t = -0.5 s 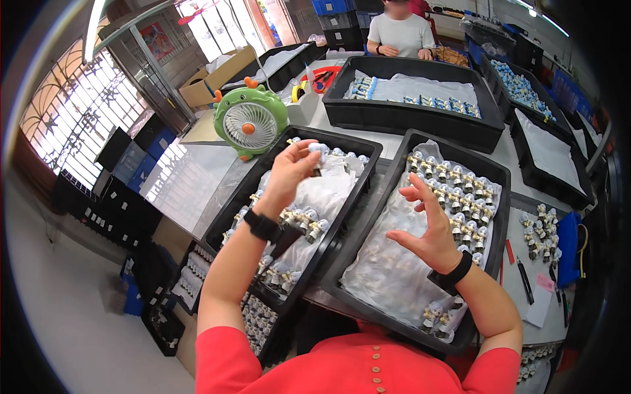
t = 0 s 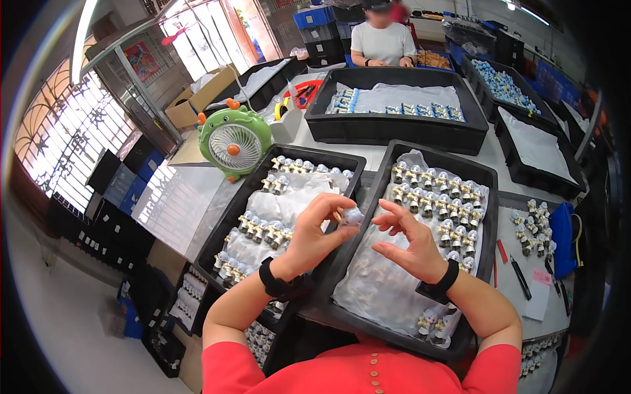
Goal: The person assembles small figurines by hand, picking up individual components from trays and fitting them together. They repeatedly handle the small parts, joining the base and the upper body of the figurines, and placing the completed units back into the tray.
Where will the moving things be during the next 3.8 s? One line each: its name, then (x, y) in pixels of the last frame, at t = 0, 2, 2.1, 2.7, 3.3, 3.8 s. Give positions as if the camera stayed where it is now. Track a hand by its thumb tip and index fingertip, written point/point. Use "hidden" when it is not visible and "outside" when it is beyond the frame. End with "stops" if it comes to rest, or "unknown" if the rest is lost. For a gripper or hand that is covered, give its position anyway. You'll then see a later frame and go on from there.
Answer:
small white and gold figurine with pale blue hair: (350, 218) (367, 233) (367, 233) (281, 180) (288, 186) (292, 191)
left hand: (354, 230)/(350, 204) (352, 222)/(374, 209) (352, 222)/(373, 209) (286, 179)/(283, 166) (292, 188)/(292, 178) (292, 186)/(285, 186)
right hand: (377, 246)/(382, 201) (372, 261)/(376, 213) (373, 260)/(376, 212) (381, 243)/(384, 207) (389, 231)/(392, 202) (396, 221)/(397, 201)

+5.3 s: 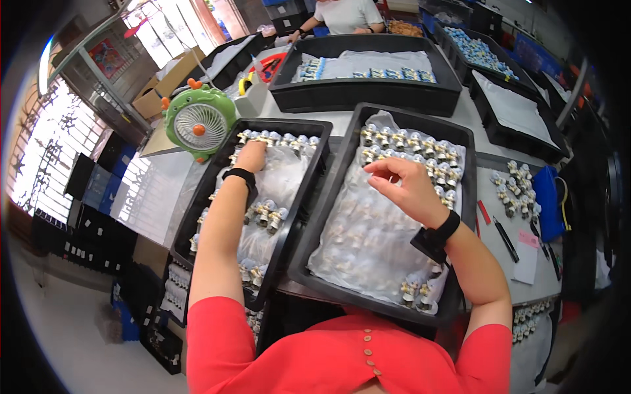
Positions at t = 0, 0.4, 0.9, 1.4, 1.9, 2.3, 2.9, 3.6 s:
small white and gold figurine with pale blue hair: hidden (432, 224) (430, 214) (359, 216) (360, 225) (359, 222) (362, 215) (345, 204)
left hand: (261, 155)/(266, 149) (296, 152)/(297, 131) (395, 256)/(401, 230) (357, 197)/(371, 201) (357, 209)/(375, 212) (356, 205)/(374, 208) (360, 199)/(374, 192) (319, 186)/(351, 180)
right hand: (377, 181)/(375, 172) (438, 236)/(435, 210) (437, 234)/(431, 205) (353, 262)/(332, 224) outside unknown

